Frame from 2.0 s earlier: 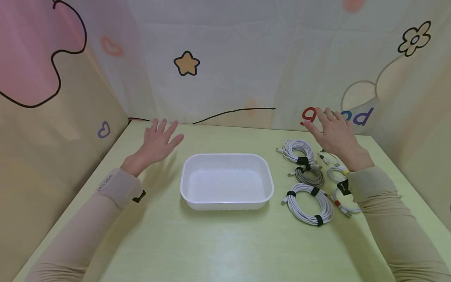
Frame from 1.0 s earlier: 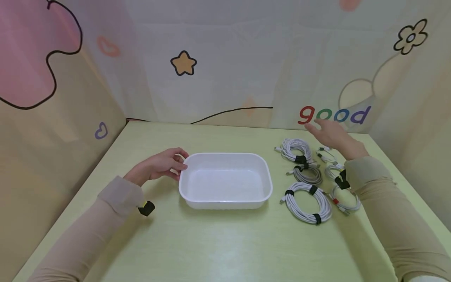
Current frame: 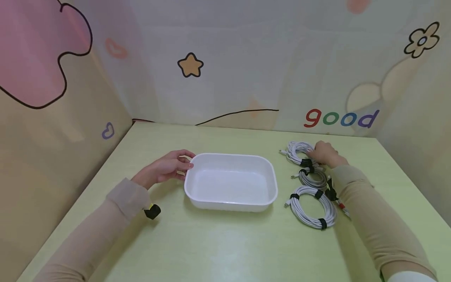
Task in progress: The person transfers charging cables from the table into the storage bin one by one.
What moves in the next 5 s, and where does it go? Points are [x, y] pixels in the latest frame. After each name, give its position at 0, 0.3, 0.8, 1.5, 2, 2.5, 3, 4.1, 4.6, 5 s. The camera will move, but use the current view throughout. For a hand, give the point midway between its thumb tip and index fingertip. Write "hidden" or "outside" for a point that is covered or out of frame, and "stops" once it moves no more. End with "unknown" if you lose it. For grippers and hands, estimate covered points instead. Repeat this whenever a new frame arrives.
white coiled cable with one black strap: [300, 153] [300, 153] [300, 152] [295, 146] [284, 141] [266, 141] [243, 149] [216, 166] [212, 170] [213, 178]
right hand: [309, 154] [310, 154] [307, 152] [302, 145] [292, 139] [274, 139] [252, 144] [227, 157] stops

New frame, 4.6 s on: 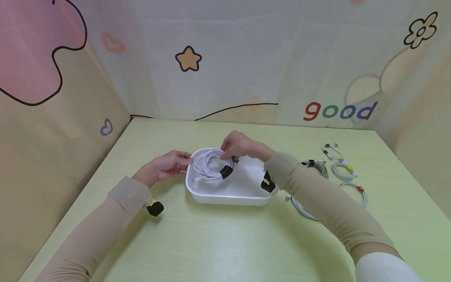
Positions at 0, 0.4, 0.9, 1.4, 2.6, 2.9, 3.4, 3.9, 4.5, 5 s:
gray coiled cable: [317, 167] [317, 167] [317, 167] [317, 167] [318, 165] [313, 161] [302, 156] [290, 153] [272, 154] [258, 162]
right hand: [223, 155] [225, 153] [275, 139] [302, 156] [314, 154] [310, 152] [300, 147] [288, 144] [272, 144] [259, 151]

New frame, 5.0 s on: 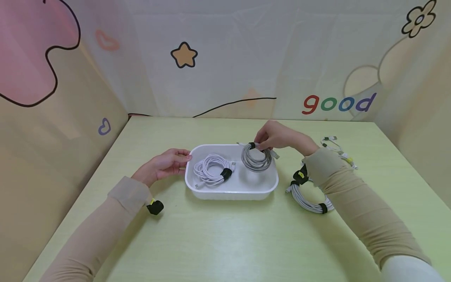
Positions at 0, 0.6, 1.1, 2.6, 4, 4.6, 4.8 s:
gray coiled cable: [256, 157] [248, 164] [246, 175] stops
large white coiled cable with three black straps: [310, 196] [310, 196] [310, 196] [315, 191] [294, 169] [274, 163] [267, 162]
right hand: [257, 147] [248, 153] [256, 148] [305, 173] [291, 153] [274, 148] [269, 147]

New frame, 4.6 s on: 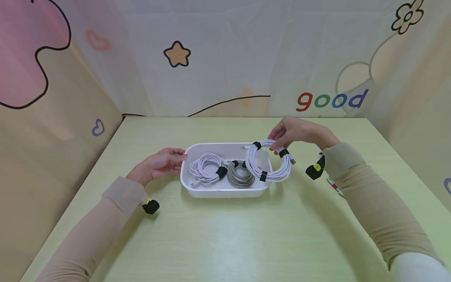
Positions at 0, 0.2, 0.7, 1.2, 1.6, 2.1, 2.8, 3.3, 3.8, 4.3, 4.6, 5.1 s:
large white coiled cable with three black straps: [268, 161] [262, 159] [250, 160] [245, 163] [242, 165] [242, 171] stops
small white cable with yellow strap: [338, 157] [338, 157] [338, 157] [338, 157] [338, 157] [338, 157] [338, 157] [337, 157] [334, 155] [330, 147] [324, 145] [310, 142]
right hand: [269, 146] [264, 145] [254, 145] [249, 148] [247, 150] [259, 133] [324, 136] [339, 155] [334, 153] [327, 147] [322, 144] [309, 140]

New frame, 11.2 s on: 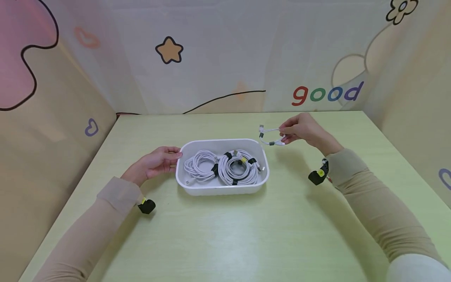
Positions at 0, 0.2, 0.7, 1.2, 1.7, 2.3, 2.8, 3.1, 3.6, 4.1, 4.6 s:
short white cable with dark ties: [271, 136] [265, 138] [248, 147] [248, 160] stops
small white cable with red straps: [337, 174] [337, 174] [337, 174] [337, 174] [337, 174] [341, 175] [332, 172] [323, 167] [312, 158] [299, 151] [283, 147]
right hand: [279, 132] [272, 132] [258, 138] [286, 134] [331, 154] [336, 165] [332, 162] [324, 158] [314, 150] [303, 143] [287, 140]

